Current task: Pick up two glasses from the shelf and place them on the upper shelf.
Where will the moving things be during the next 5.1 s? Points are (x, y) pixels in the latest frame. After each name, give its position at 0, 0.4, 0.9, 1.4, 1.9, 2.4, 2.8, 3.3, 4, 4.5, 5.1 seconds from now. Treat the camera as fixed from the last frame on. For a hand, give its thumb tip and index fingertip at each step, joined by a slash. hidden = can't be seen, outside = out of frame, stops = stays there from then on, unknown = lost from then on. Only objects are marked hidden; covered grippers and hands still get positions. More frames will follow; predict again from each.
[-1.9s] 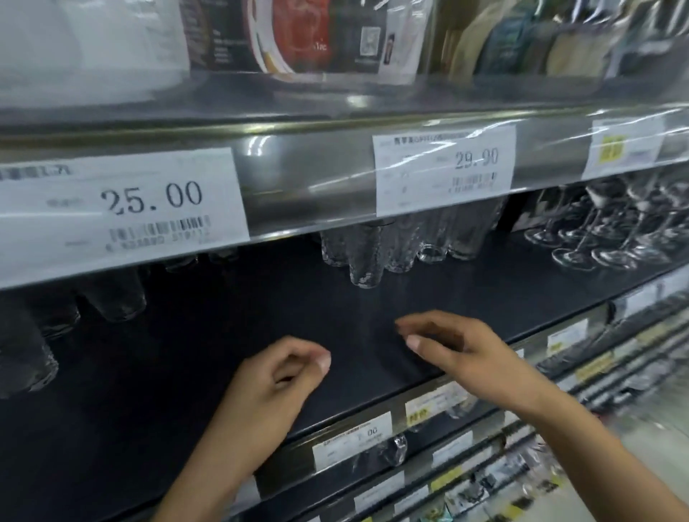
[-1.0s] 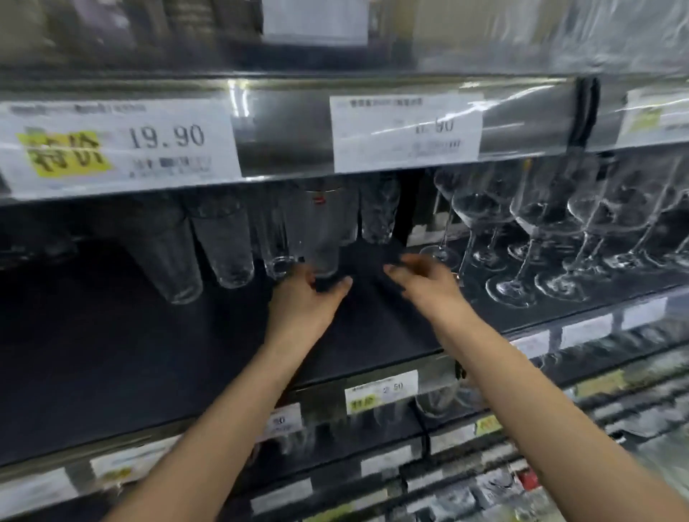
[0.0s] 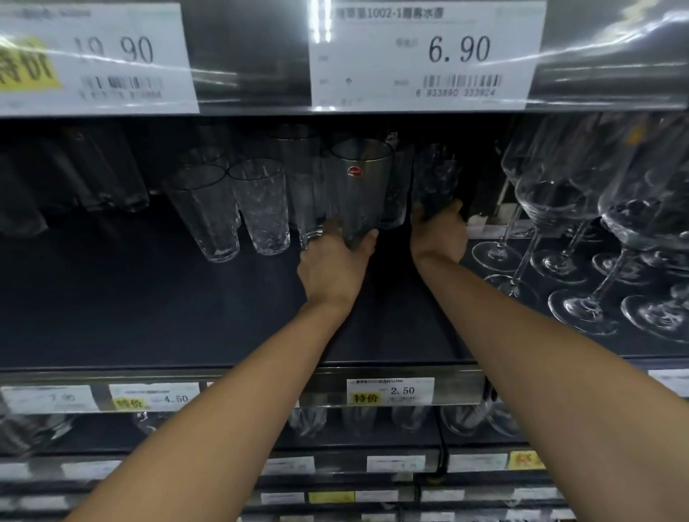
tall gold-rimmed glass with round red sticker: (357, 192) (358, 193) (360, 194) (365, 196) (371, 211) (365, 240) (339, 260) (86, 368) outside hidden outside
diamond-patterned glass tumbler: (435, 183) (435, 185) (427, 200) (422, 202) (430, 226) (444, 260) (453, 274) (253, 309) outside outside outside
left hand: (374, 226)/(342, 230) (373, 228)/(341, 229) (375, 226)/(340, 223) (376, 229)/(343, 226) (375, 244)/(348, 230) (397, 274)/(364, 240) (374, 271)/(347, 232) (84, 355)/(97, 302) outside unknown
right hand: (422, 202)/(448, 209) (424, 211)/(448, 213) (413, 220)/(440, 213) (402, 229)/(436, 208) (407, 259)/(436, 236) (413, 279)/(441, 247) (426, 257)/(439, 235) (215, 285)/(225, 284) outside outside outside

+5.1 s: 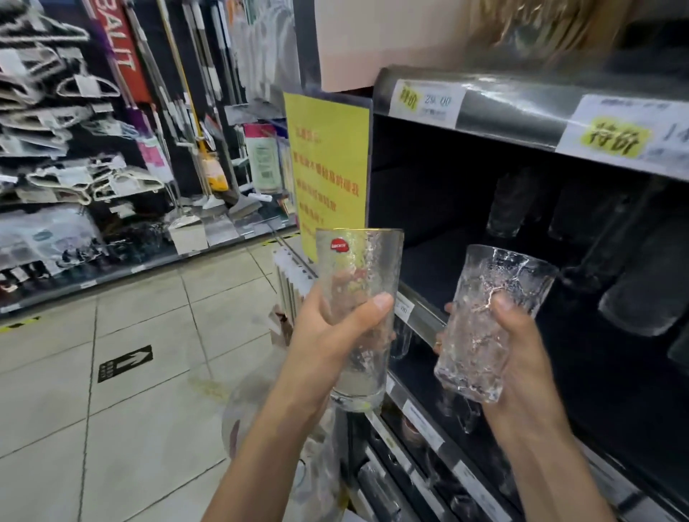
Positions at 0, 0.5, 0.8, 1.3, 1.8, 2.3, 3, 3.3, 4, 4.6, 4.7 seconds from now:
tall gold-rimmed glass with round red sticker: (358, 317) (425, 264) (441, 246) (426, 230) (428, 231) (424, 229) stops
diamond-patterned glass tumbler: (491, 323) (533, 296) (531, 274) (510, 267) (524, 254) (545, 228) (556, 219) stops
left hand: (392, 299)/(365, 275) (449, 250)/(442, 243) (464, 241)/(465, 233) (447, 222)/(450, 216) (444, 222)/(452, 220) (445, 222)/(446, 214) stops
right hand: (496, 304)/(481, 288) (526, 271)/(578, 269) (505, 265)/(537, 269) (478, 264)/(529, 263) (484, 272)/(522, 271) (515, 248)/(537, 259) (538, 256)/(558, 251) (534, 260)/(560, 252) (535, 259)/(553, 254) (525, 248)/(552, 255) (521, 248)/(541, 258)

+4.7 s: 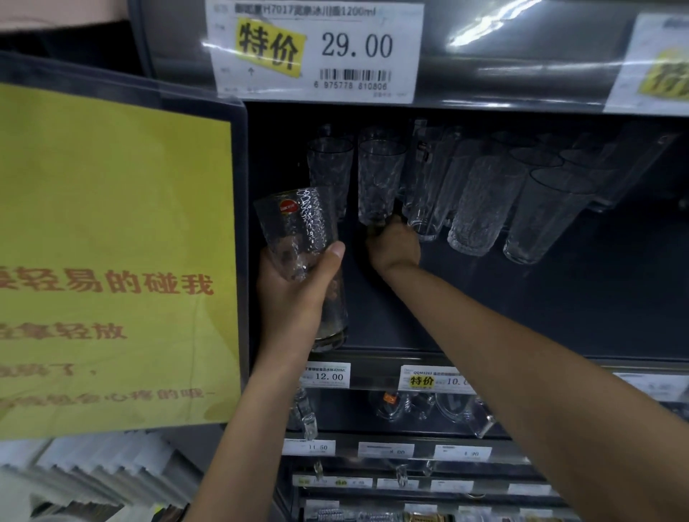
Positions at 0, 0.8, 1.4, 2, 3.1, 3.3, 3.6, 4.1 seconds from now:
tall gold-rimmed glass with round red sticker: (306, 267) (479, 277) outside outside (667, 188) (665, 186) (662, 185) (659, 185)
left hand: (339, 244)/(316, 233) (519, 257)/(459, 238) outside outside/(673, 197) (676, 215)/(626, 206) (674, 213)/(624, 205) (671, 210)/(621, 203) (672, 208)/(618, 201)
right hand: (372, 226)/(386, 226) (661, 352)/(629, 320) outside outside outside outside outside outside

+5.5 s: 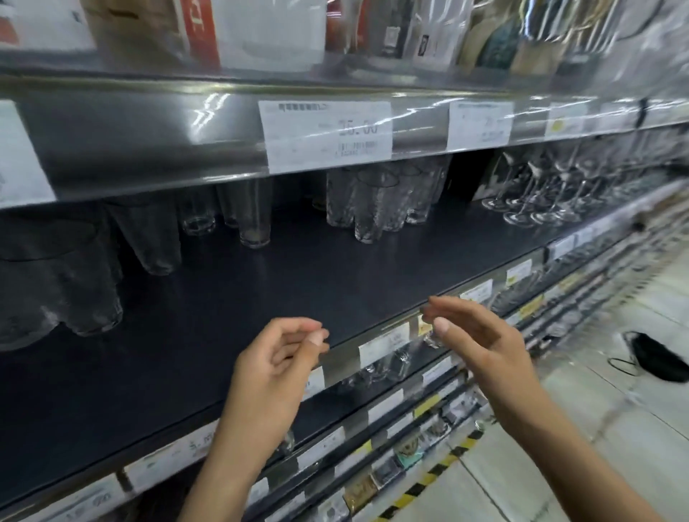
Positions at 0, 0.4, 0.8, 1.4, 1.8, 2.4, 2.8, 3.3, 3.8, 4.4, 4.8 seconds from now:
slim clear faceted glass: hidden hidden (426, 190) (426, 190) (426, 190) (421, 194) (429, 196) (452, 202) (531, 208) outside outside
bark-textured glass with square red sticker: hidden (439, 178) (439, 178) (439, 178) (439, 178) (441, 182) (459, 187) (490, 188) (550, 191) (642, 288) outside
left hand: (324, 335)/(332, 330) (455, 285)/(456, 288) (512, 227)/(505, 235) (459, 210)/(433, 211) (445, 205)/(419, 205) (437, 197)/(412, 202) (447, 199)/(417, 198) (472, 206)/(446, 207) (550, 195)/(511, 204) outside/(672, 383) outside
right hand: (440, 329)/(432, 306) (553, 294)/(548, 277) (583, 242)/(582, 232) (474, 203)/(474, 198) (439, 193)/(439, 186) (436, 189)/(434, 176) (454, 205)/(453, 191) (483, 196)/(476, 184) (552, 186)/(522, 200) (652, 288)/(627, 322) outside

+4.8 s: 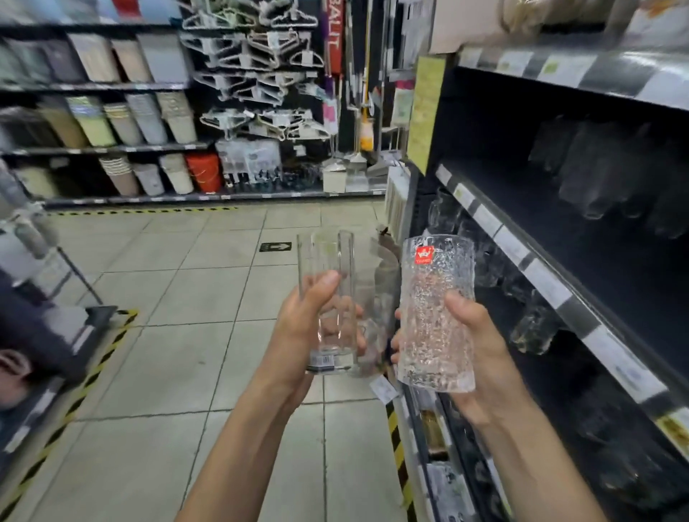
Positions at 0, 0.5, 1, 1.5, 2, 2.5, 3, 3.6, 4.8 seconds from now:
slim clear faceted glass: (327, 300) (318, 208) (383, 163) (438, 146) (448, 150) (473, 158) (498, 157) (521, 163) (528, 152)
bark-textured glass with square red sticker: (437, 312) (379, 207) (428, 161) (471, 160) (455, 161) (488, 178) (516, 182) (524, 168) (543, 171)
left hand: (339, 276)/(344, 276) (325, 191)/(333, 204) (393, 145)/(398, 159) (441, 125)/(458, 150) (452, 131)/(468, 159) (481, 137)/(494, 167) (505, 133)/(519, 159) (527, 165)/(534, 155) (530, 160)/(523, 152)
right hand: (432, 296)/(402, 287) (388, 202)/(370, 208) (439, 159)/(429, 163) (473, 156)/(490, 175) (461, 151)/(487, 180) (505, 162)/(530, 192) (526, 150)/(583, 197) (532, 156)/(564, 162) (525, 181)/(565, 179)

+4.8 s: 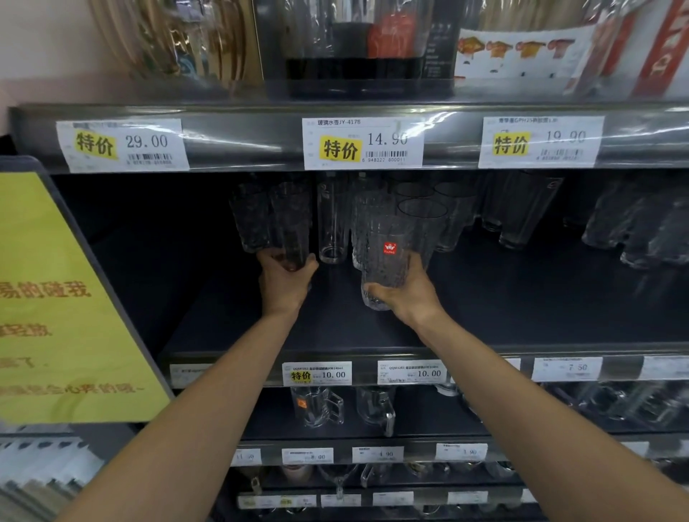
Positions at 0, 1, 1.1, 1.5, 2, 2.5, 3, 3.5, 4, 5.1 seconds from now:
slim clear faceted glass: (294, 248) (296, 247) (296, 247) (295, 247) (300, 266) (392, 286) (515, 271) (517, 263) (510, 244) (486, 212)
bark-textured glass with square red sticker: (386, 264) (380, 254) (380, 253) (379, 252) stops
left hand: (313, 256)/(285, 251) (316, 257)/(289, 253) (317, 256)/(289, 253) (317, 257)/(289, 253) (323, 272)/(303, 269) (428, 295)/(391, 283) (546, 272)/(513, 263) (536, 286)/(506, 262) (513, 267)/(497, 263) (493, 235)/(473, 240)
right hand: (365, 285)/(392, 255) (359, 278)/(384, 256) (358, 277)/(384, 256) (358, 274)/(389, 258) (391, 291)/(413, 284) (525, 335)/(509, 311) (616, 349)/(578, 305) stops

